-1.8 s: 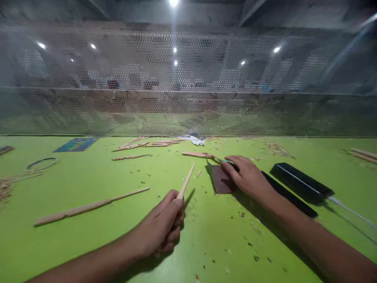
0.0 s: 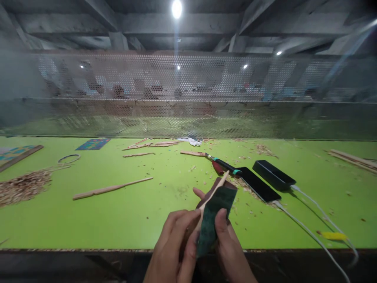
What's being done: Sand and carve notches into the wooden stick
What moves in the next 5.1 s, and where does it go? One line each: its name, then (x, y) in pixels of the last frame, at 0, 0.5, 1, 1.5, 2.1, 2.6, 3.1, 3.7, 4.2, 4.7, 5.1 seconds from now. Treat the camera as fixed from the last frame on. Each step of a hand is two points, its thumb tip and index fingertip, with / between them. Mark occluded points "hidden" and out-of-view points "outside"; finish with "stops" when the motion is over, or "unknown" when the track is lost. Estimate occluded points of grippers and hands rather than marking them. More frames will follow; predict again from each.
notched wooden stick: (210, 198) (212, 215) (215, 201) (209, 198) (207, 200) (209, 199) (210, 201) (208, 202) (209, 199) (209, 201) (206, 198)
green-backed brown sandpaper: (214, 215) (208, 218) (211, 206) (208, 204) (204, 202) (214, 195) (228, 186) (224, 185) (221, 190) (205, 199) (218, 188)
left hand: (196, 232)/(201, 216) (188, 216)/(174, 230) (177, 207)/(177, 233) (178, 207)/(177, 234) (178, 210)/(178, 237) (177, 212)/(177, 240) stops
right hand: (214, 208)/(196, 199) (201, 228)/(207, 223) (205, 204)/(203, 204) unknown

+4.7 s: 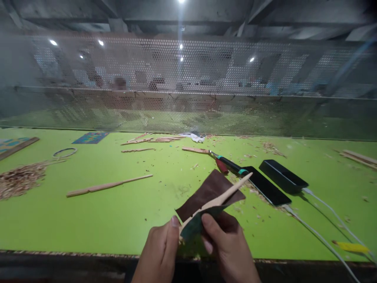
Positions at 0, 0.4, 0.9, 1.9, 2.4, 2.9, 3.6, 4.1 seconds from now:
green-backed brown sandpaper: (209, 202) (224, 191) (205, 199) (232, 199) (229, 213) (228, 214) (209, 227) (209, 229)
left hand: (180, 217)/(178, 248) (179, 216)/(177, 246) (177, 216)/(174, 247) (178, 209)/(172, 240) (176, 215)/(172, 244) (176, 215)/(172, 245) (177, 216)/(174, 246) (179, 217)/(176, 246)
right hand: (207, 200)/(210, 215) (210, 200)/(213, 211) (203, 197)/(207, 217) (223, 206)/(222, 223) (223, 228)/(214, 217) (232, 215)/(219, 211) (212, 235)/(204, 203) (221, 213)/(201, 198)

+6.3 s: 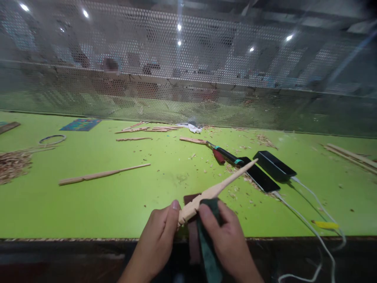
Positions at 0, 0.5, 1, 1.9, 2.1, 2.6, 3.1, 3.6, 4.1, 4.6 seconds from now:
notched wooden stick: (213, 193) (220, 199) (219, 196) (225, 199) (227, 201) (228, 203) (227, 196) (225, 195) (223, 197) (215, 152)
green-backed brown sandpaper: (204, 230) (202, 232) (197, 232) (214, 213) (219, 210) (235, 206) (205, 218) (207, 214) (203, 214) (203, 175)
left hand: (181, 202)/(176, 230) (183, 204)/(179, 230) (182, 203)/(184, 227) (181, 201)/(176, 228) (182, 201)/(175, 229) (181, 201)/(175, 229) (184, 201)/(176, 228) (183, 199)/(175, 226) (183, 199)/(180, 225) (166, 193)/(171, 211)
right hand: (204, 198)/(198, 198) (198, 199)/(198, 199) (202, 195)/(193, 195) (228, 180)/(214, 180) (235, 179)/(216, 179) (258, 175)/(235, 172) (213, 187)/(203, 181) (213, 182)/(202, 177) (200, 189)/(192, 184) (192, 152)/(185, 155)

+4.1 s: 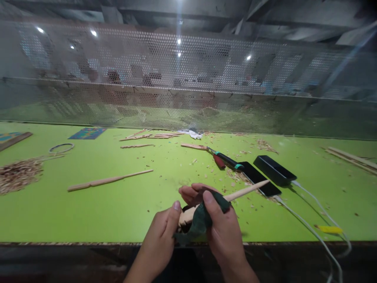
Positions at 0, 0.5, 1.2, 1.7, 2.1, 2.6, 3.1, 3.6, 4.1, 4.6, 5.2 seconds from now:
notched wooden stick: (223, 201) (213, 158) (200, 158) (194, 148) (192, 148) (189, 148) (188, 150) (194, 173) (190, 146) (185, 144) (185, 145)
green-backed brown sandpaper: (203, 217) (203, 180) (196, 177) (191, 190) (191, 198) (192, 201) (192, 200) (198, 188) (193, 201) stops
left hand: (185, 203)/(182, 230) (168, 197)/(173, 216) (211, 146)/(207, 152) (202, 121)/(197, 129) (199, 115)/(192, 126) (193, 114)/(187, 126) (192, 118)/(187, 129) (203, 141)/(194, 149) (189, 107)/(187, 120) (184, 102)/(180, 116) (187, 106)/(182, 119)
right hand: (200, 193)/(192, 188) (191, 158)/(185, 162) (183, 160)/(179, 163) (178, 172)/(172, 178) (177, 179)/(172, 188) (178, 182)/(173, 190) (179, 179)/(171, 186) (189, 161)/(179, 169) (181, 180)/(172, 188) stops

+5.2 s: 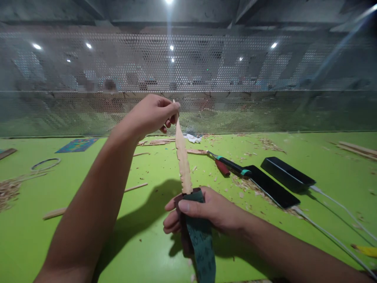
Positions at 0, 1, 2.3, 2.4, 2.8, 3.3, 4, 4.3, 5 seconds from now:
notched wooden stick: (182, 154) (195, 168) (177, 133) (173, 129) (176, 145) (178, 141) (189, 136) (189, 144) (170, 202)
green-backed brown sandpaper: (197, 232) (196, 210) (200, 229) (203, 223) (189, 214) (185, 201) (213, 160) (211, 162) (197, 184)
left hand: (181, 108)/(175, 124) (204, 131)/(197, 142) (163, 88)/(165, 107) (161, 85)/(162, 105) (173, 103)/(169, 121) (171, 102)/(168, 120) (165, 121)/(153, 134) (195, 135)/(188, 134) (186, 176)/(183, 196)
right hand: (179, 205)/(168, 210) (185, 180)/(176, 184) (195, 168)/(172, 196) (199, 165)/(178, 192) (188, 177)/(185, 200) (184, 181)/(186, 188) (212, 146)/(210, 146) (208, 147)/(206, 146) (186, 170)/(191, 176)

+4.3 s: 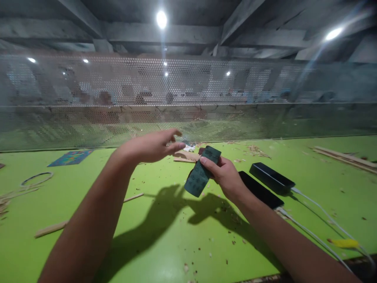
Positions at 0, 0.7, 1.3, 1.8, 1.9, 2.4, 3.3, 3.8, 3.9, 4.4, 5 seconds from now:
notched wooden stick: (183, 155) (166, 210) (164, 214) (165, 217) (166, 217) (165, 217) (171, 206) (169, 207) (171, 206) stops
green-backed brown sandpaper: (202, 171) (191, 192) (191, 192) (191, 193) (191, 194) (187, 194) (191, 186) (192, 181) stops
left hand: (186, 147)/(181, 146) (181, 184)/(178, 204) (178, 185)/(178, 203) (181, 192)/(178, 210) stops
right hand: (199, 158)/(198, 156) (180, 179)/(185, 185) (181, 178)/(184, 186) (182, 176)/(188, 189) (182, 177)/(188, 189) (179, 186)/(187, 192) (185, 175)/(191, 186) (188, 170)/(195, 182) (189, 169)/(196, 181) (186, 173)/(194, 183) (185, 175)/(191, 185)

